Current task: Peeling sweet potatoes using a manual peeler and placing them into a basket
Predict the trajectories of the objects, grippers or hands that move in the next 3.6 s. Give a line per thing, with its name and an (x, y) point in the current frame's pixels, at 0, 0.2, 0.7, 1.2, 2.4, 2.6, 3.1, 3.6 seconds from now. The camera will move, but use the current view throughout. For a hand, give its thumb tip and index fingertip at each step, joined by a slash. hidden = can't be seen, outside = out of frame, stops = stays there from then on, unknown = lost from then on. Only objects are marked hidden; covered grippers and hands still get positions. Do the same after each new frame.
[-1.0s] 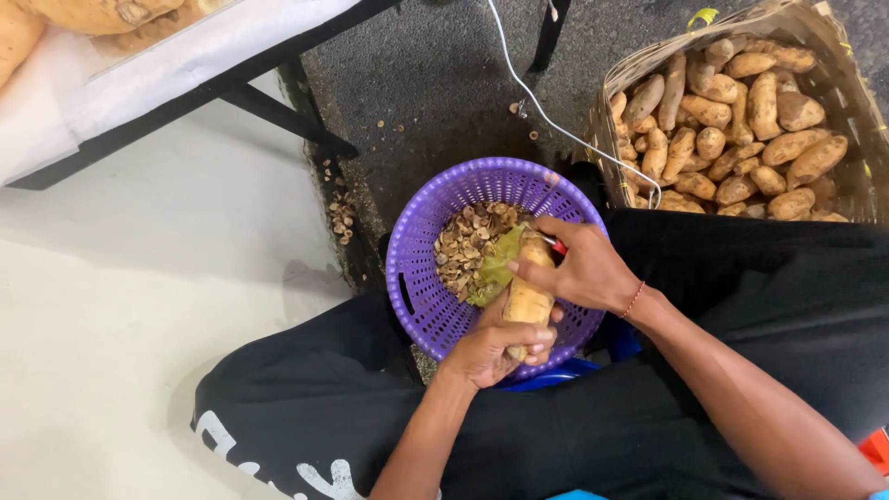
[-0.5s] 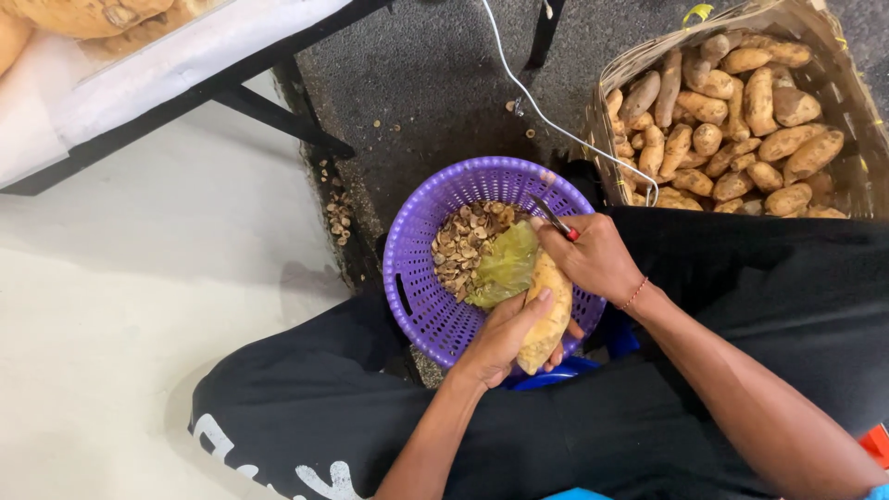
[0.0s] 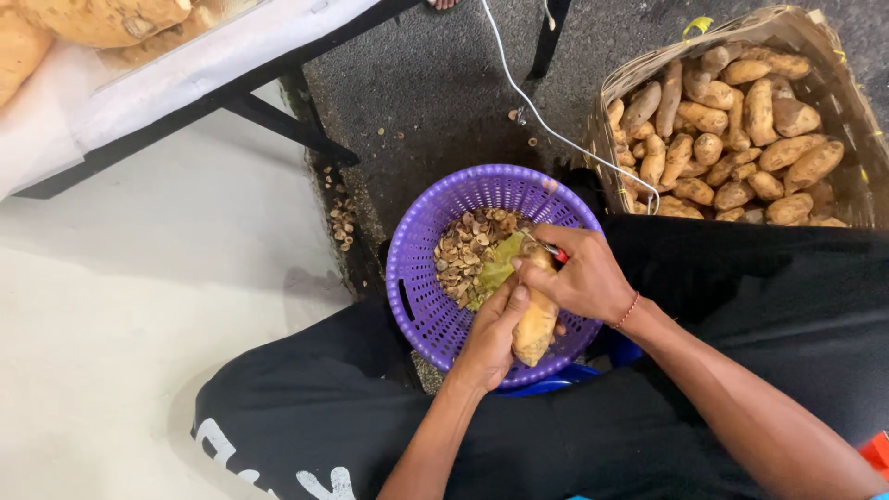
pale yellow sweet potato: (536, 308) (534, 300) (522, 307) (521, 283) (534, 280) (528, 297) (507, 310) (512, 319)
red-handled peeling knife: (558, 254) (564, 248) (561, 255) (580, 238) (585, 235) (562, 260) (591, 233) (583, 227)
left hand: (528, 285)/(544, 270) (551, 305)/(533, 263) (504, 269)/(535, 287) (545, 303)/(545, 296) (497, 278)/(501, 304) (511, 277)/(506, 259) (488, 265)/(518, 273) (495, 271)/(534, 273)
right hand: (522, 265)/(525, 249) (536, 247)/(541, 254) (516, 242)/(519, 261) (542, 220)/(523, 230) (539, 230)/(532, 225) (518, 260)/(516, 251) (555, 223)/(554, 235) (552, 227)/(550, 220)

